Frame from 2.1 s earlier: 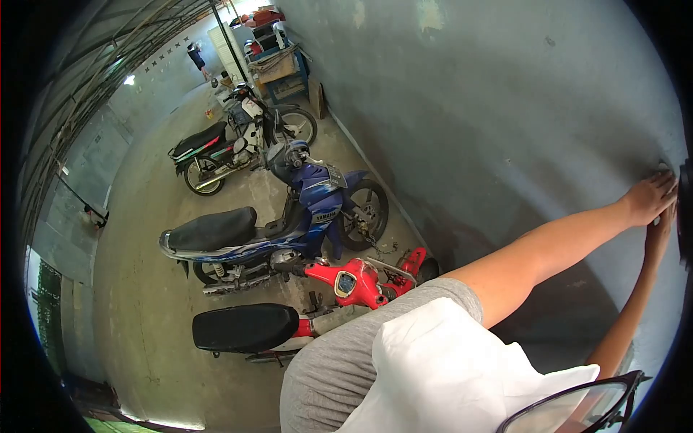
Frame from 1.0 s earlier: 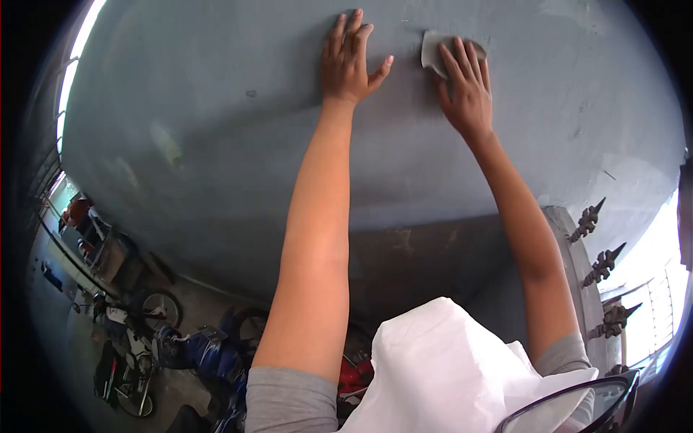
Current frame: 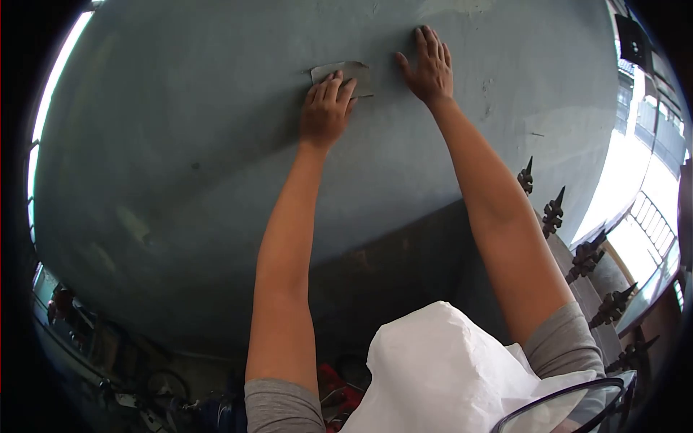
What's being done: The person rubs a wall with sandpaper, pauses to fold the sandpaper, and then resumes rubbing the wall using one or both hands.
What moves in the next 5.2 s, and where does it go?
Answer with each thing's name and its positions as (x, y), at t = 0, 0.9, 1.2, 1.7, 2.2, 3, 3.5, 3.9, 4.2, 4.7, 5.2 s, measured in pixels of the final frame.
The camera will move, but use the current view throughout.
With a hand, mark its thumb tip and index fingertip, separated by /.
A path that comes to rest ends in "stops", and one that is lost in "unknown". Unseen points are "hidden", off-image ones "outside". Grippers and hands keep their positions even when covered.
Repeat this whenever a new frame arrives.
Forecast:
gray sandpaper sheet: (341, 80) (308, 105) (276, 71) (279, 87) (282, 104) (287, 115) (287, 120) (286, 123) (286, 126) (291, 154) (309, 161)
left hand: (355, 99)/(353, 80) (324, 120)/(315, 98) (300, 86)/(287, 64) (295, 91)/(284, 68) (315, 114)/(292, 89) (332, 125)/(297, 105) (329, 124)/(294, 105) unknown

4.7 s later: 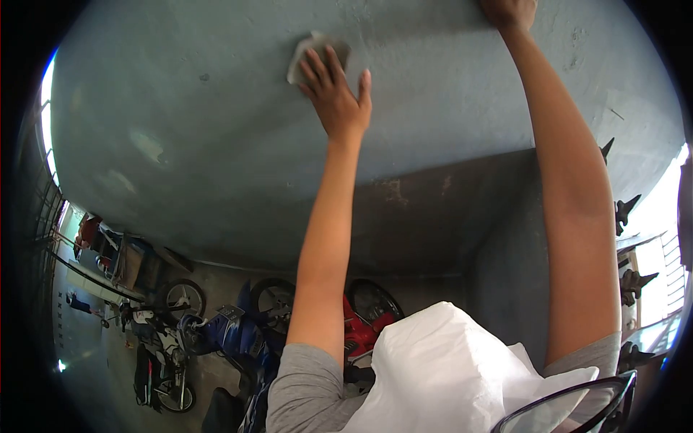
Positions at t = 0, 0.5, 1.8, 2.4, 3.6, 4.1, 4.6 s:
gray sandpaper sheet: (318, 58) (343, 68) outside (301, 33) hidden (301, 58) hidden
left hand: (372, 76)/(329, 52) (393, 91)/(352, 61) (350, 14)/outside (356, 49)/(316, 24) unknown

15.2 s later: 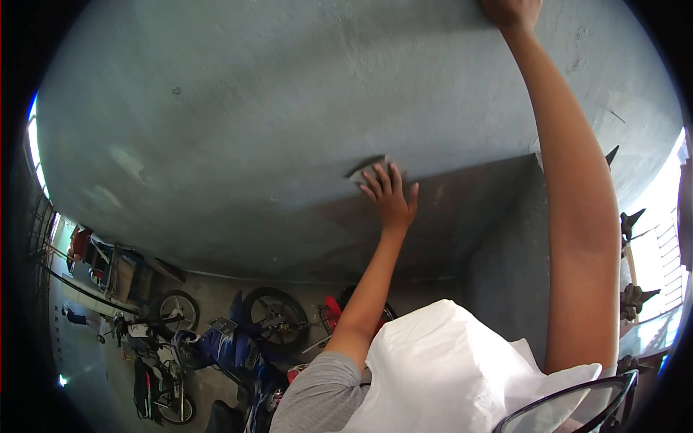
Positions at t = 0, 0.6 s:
gray sandpaper sheet: (375, 173) (372, 150)
left hand: (416, 184)/(390, 164) (414, 165)/(385, 141)

